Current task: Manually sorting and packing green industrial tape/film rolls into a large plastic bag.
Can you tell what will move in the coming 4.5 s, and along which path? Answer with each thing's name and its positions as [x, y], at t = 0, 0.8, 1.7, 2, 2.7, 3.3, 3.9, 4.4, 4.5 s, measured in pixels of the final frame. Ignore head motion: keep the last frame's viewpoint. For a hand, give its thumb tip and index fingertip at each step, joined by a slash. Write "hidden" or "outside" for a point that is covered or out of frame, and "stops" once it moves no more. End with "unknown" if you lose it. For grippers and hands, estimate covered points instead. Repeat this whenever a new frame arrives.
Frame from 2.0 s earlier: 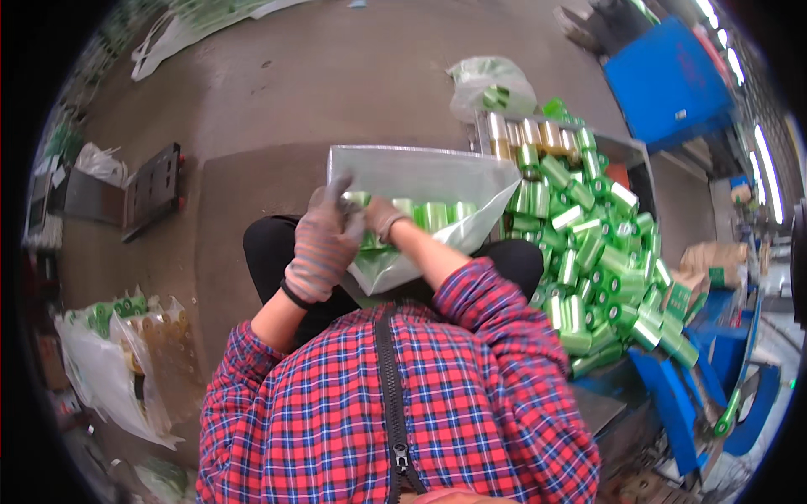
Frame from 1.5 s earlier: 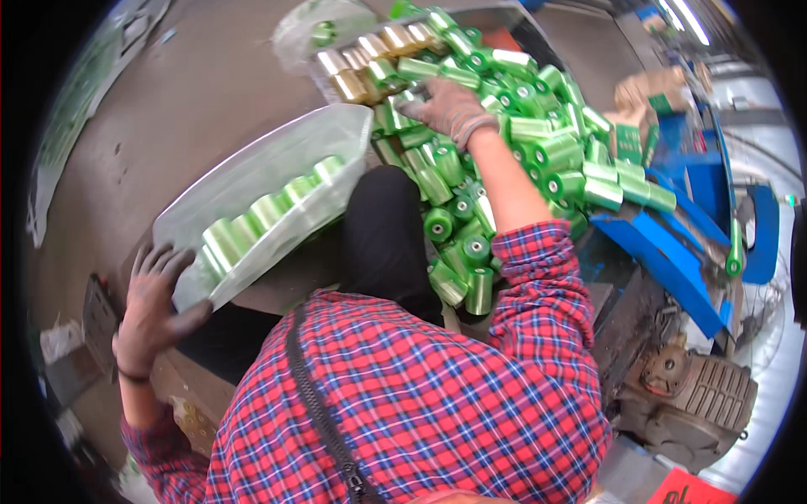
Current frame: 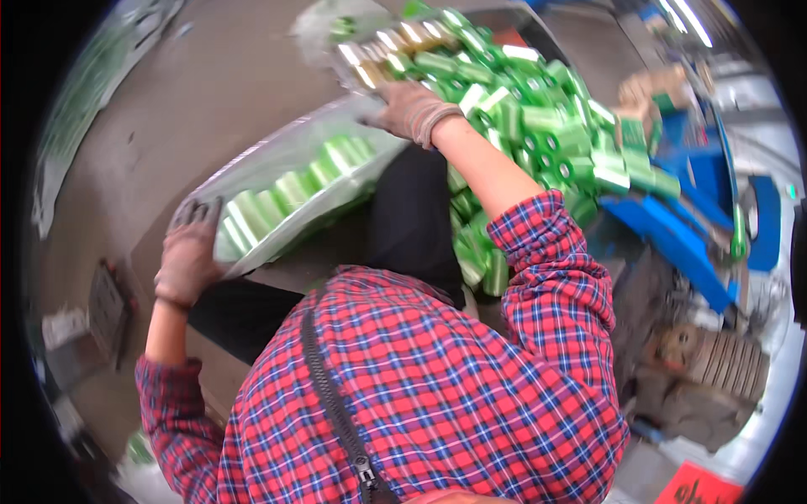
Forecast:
large translucent plastic bag: [296, 189] [379, 169] [297, 190] [298, 181] [298, 181] [298, 181] [304, 181] [284, 183] [284, 187]
green film roll: hidden [521, 207] [248, 224] [239, 215] [275, 199] [275, 199] hidden hidden hidden
green film roll: hidden hidden [282, 190] [302, 188] [325, 177] [304, 182] hidden hidden hidden
left hand: [221, 260]/[215, 195] [542, 218]/[529, 165] [338, 239]/[331, 236] [303, 221]/[268, 168] [334, 204]/[317, 153] [230, 233]/[204, 240] [232, 232]/[230, 236] [160, 224]/[162, 235] [162, 220]/[165, 230]
right hand: [365, 115]/[379, 97] [506, 224]/[510, 199] [265, 186]/[291, 149] [299, 165]/[306, 137] [327, 158]/[360, 138] [407, 153]/[428, 138] [390, 146]/[400, 139] [403, 95]/[403, 104] [402, 87]/[405, 101]

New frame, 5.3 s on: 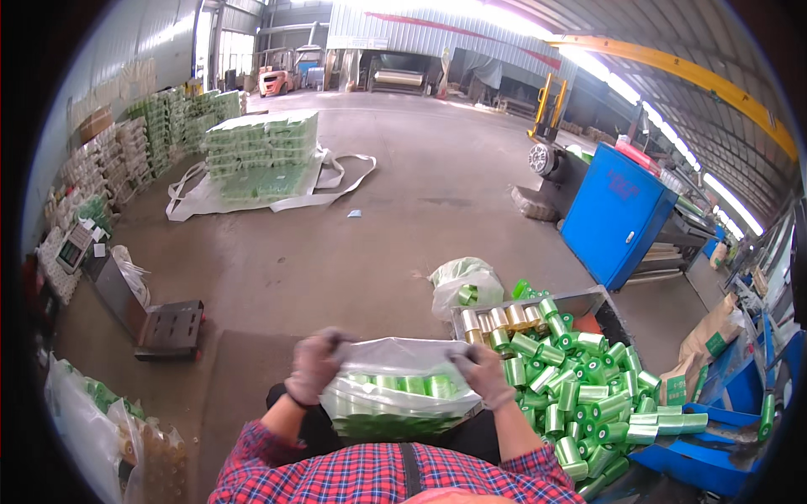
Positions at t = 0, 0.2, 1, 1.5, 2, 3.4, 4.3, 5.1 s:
large translucent plastic bag: [397, 386] [397, 389] [431, 375] [429, 369] [396, 376] [405, 383] [402, 376] [437, 372]
green film roll: hidden hidden [573, 447] [560, 432] [463, 363] [345, 383] stops
green film roll: hidden hidden hidden hidden hidden [533, 420] [455, 372] [462, 372]
left hand: [345, 346]/[348, 342] [364, 391]/[365, 382] [367, 406]/[368, 398] [375, 398]/[384, 371] [321, 388]/[343, 349] [309, 364]/[303, 340] [399, 434]/[395, 428] [301, 362]/[309, 352]
right hand: [451, 354]/[464, 362] [445, 385]/[457, 383] [567, 454]/[598, 454] [575, 429]/[573, 423] [450, 386]/[474, 351] [523, 420]/[541, 415] [431, 374]/[467, 361] [537, 465]/[563, 460]

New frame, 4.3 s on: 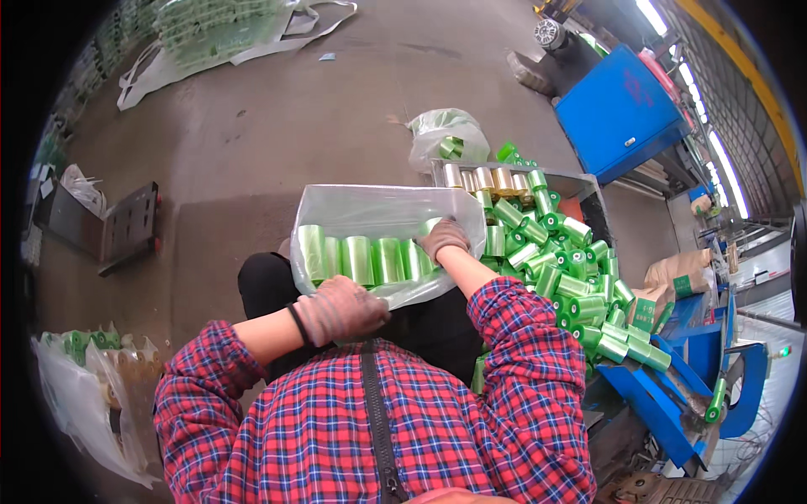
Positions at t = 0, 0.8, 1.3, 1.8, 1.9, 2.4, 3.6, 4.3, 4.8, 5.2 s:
large translucent plastic bag: [382, 246] [426, 243] [426, 243] [383, 251] [383, 251] [402, 244] [402, 244] [369, 235] [401, 238] [396, 230]
green film roll: hidden [515, 347] [513, 325] [411, 245] [402, 249] [386, 259] [386, 259] [386, 259] hidden hidden
green film roll: hidden hidden hidden hidden hidden [511, 276] [377, 254] [344, 249] hidden hidden
green film roll: hidden hidden hidden hidden hidden hidden [520, 285] [433, 224] [343, 259] [342, 254]
left hand: [376, 318]/[370, 310] [254, 237]/[264, 221] [386, 262]/[395, 227] [384, 321]/[389, 308] [382, 323]/[386, 311] [358, 245]/[364, 236] [383, 241]/[351, 224] [298, 264]/[305, 235] [334, 294]/[341, 233] [331, 294]/[344, 228]
right hand: [409, 236]/[450, 224] [509, 351]/[532, 351] [530, 321]/[530, 328] [421, 239]/[434, 217] [393, 243]/[421, 223] [507, 269]/[512, 275] [533, 282]/[517, 275] [410, 216]/[422, 221] [482, 234]/[483, 242] [453, 251]/[458, 255]

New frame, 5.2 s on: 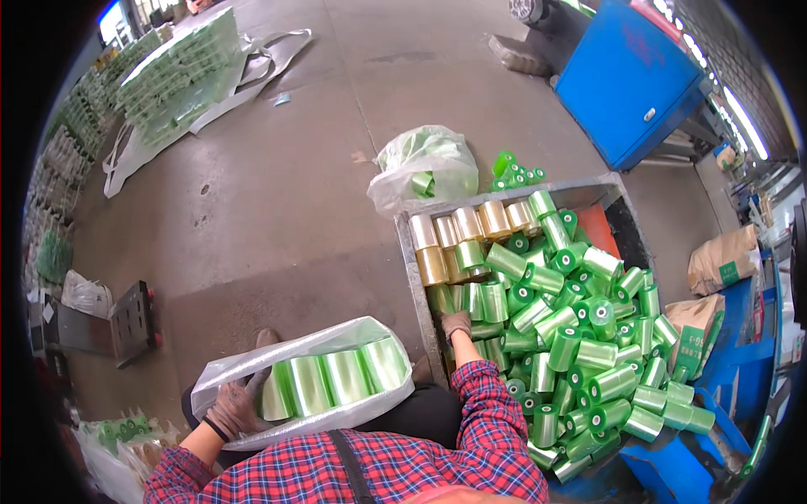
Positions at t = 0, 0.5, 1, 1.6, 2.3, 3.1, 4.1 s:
large translucent plastic bag: [306, 382] [302, 391] [301, 388] [287, 416] [296, 377] hidden hidden
green film roll: [276, 391] [276, 398] [277, 401] [235, 402] hidden hidden hidden
green film roll: hidden [448, 301] [447, 305] [307, 403] [244, 404] [240, 397] [240, 397]
left hand: [277, 429]/[269, 365] [281, 428]/[274, 364] [284, 432]/[271, 366] [300, 443]/[310, 417] [174, 376]/[178, 356] unknown
right hand: [448, 313]/[457, 315] [443, 311]/[463, 306] [450, 306]/[449, 308] [304, 412]/[341, 355] [263, 390]/[279, 353] [615, 350]/[615, 354] [591, 356]/[606, 352]

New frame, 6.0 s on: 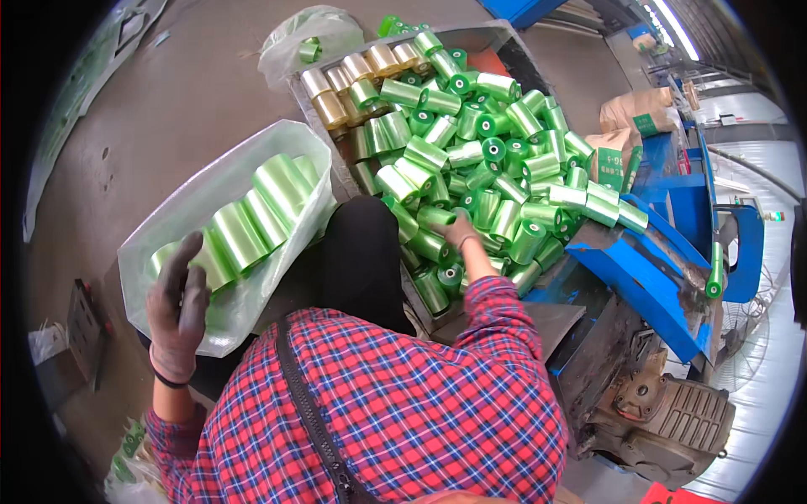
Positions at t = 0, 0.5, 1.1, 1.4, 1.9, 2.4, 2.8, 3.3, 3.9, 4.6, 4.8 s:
large translucent plastic bag: [227, 237] [227, 237] [227, 237] [211, 256] [210, 258] [234, 243] [234, 238] [207, 259] [220, 248] stops
green film roll: [174, 265] [174, 265] [174, 265] [174, 265] [174, 265] [174, 265] [172, 288] hidden hidden hidden hidden
green film roll: [438, 220] [366, 150] [256, 213] [220, 251] [220, 251] [220, 251] [211, 257] hidden hidden hidden hidden
green film roll: hidden hidden [453, 230] [246, 223] [254, 216] [254, 216] [248, 223] hidden hidden hidden hidden
left hand: [205, 275]/[203, 237] [368, 192]/[351, 100] [253, 208]/[212, 187] [273, 334]/[264, 319] [184, 332]/[190, 335] [175, 288]/[185, 295] [167, 290]/[186, 289] [104, 325]/[111, 336] [234, 278]/[192, 209] [214, 297]/[184, 225] [203, 309]/[176, 235]
right hand: [433, 213]/[461, 200] [414, 219]/[435, 191] [485, 250]/[437, 224] [217, 243]/[227, 188] [315, 182]/[348, 144] [316, 164]/[313, 163] [341, 142]/[338, 109] [367, 110]/[367, 88] [268, 252]/[215, 196] [312, 204]/[276, 159] [303, 206]/[273, 173]

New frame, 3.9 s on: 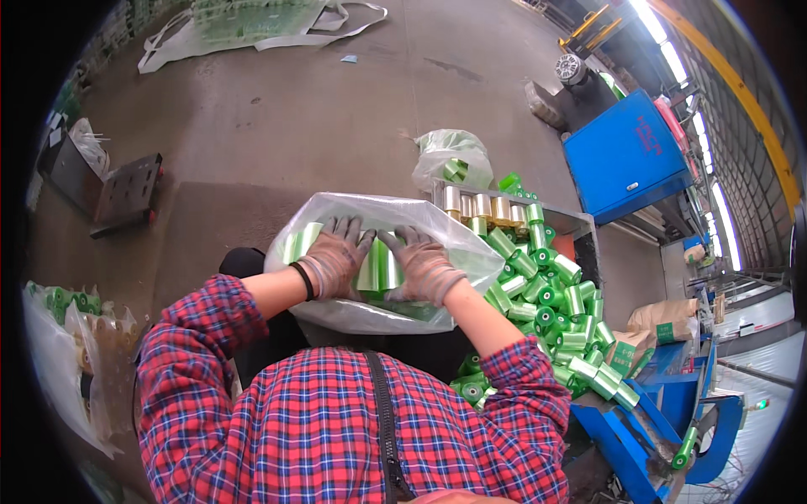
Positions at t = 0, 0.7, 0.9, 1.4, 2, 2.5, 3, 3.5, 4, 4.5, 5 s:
large translucent plastic bag: [382, 262] [382, 262] [369, 263] [399, 243] [415, 232] [387, 250] [369, 250] [379, 248] [373, 256] [382, 256] [380, 251]
green film roll: hidden hidden hidden hidden hidden [547, 307] [446, 241] [301, 238] stops
green film roll: hidden hidden hidden hidden hidden hidden hidden hidden [520, 310] [505, 342] [422, 237]
left hand: [358, 288]/[374, 222] [327, 289]/[345, 224] [313, 288]/[333, 225] [271, 257]/[287, 231] [367, 292]/[380, 260] [345, 332]/[353, 325] [281, 213]/[307, 153] [293, 204]/[298, 192] [269, 214]/[273, 200] [281, 215]/[286, 199] [289, 207]/[295, 183]
right hand: [393, 291]/[388, 228] [432, 282]/[426, 237] [424, 280]/[416, 244] [524, 223]/[530, 210] [442, 336]/[452, 338] [575, 318]/[550, 286] [427, 245]/[469, 220] [370, 189]/[370, 180] [481, 300]/[502, 293] [514, 329]/[504, 334] [398, 241]/[447, 225]

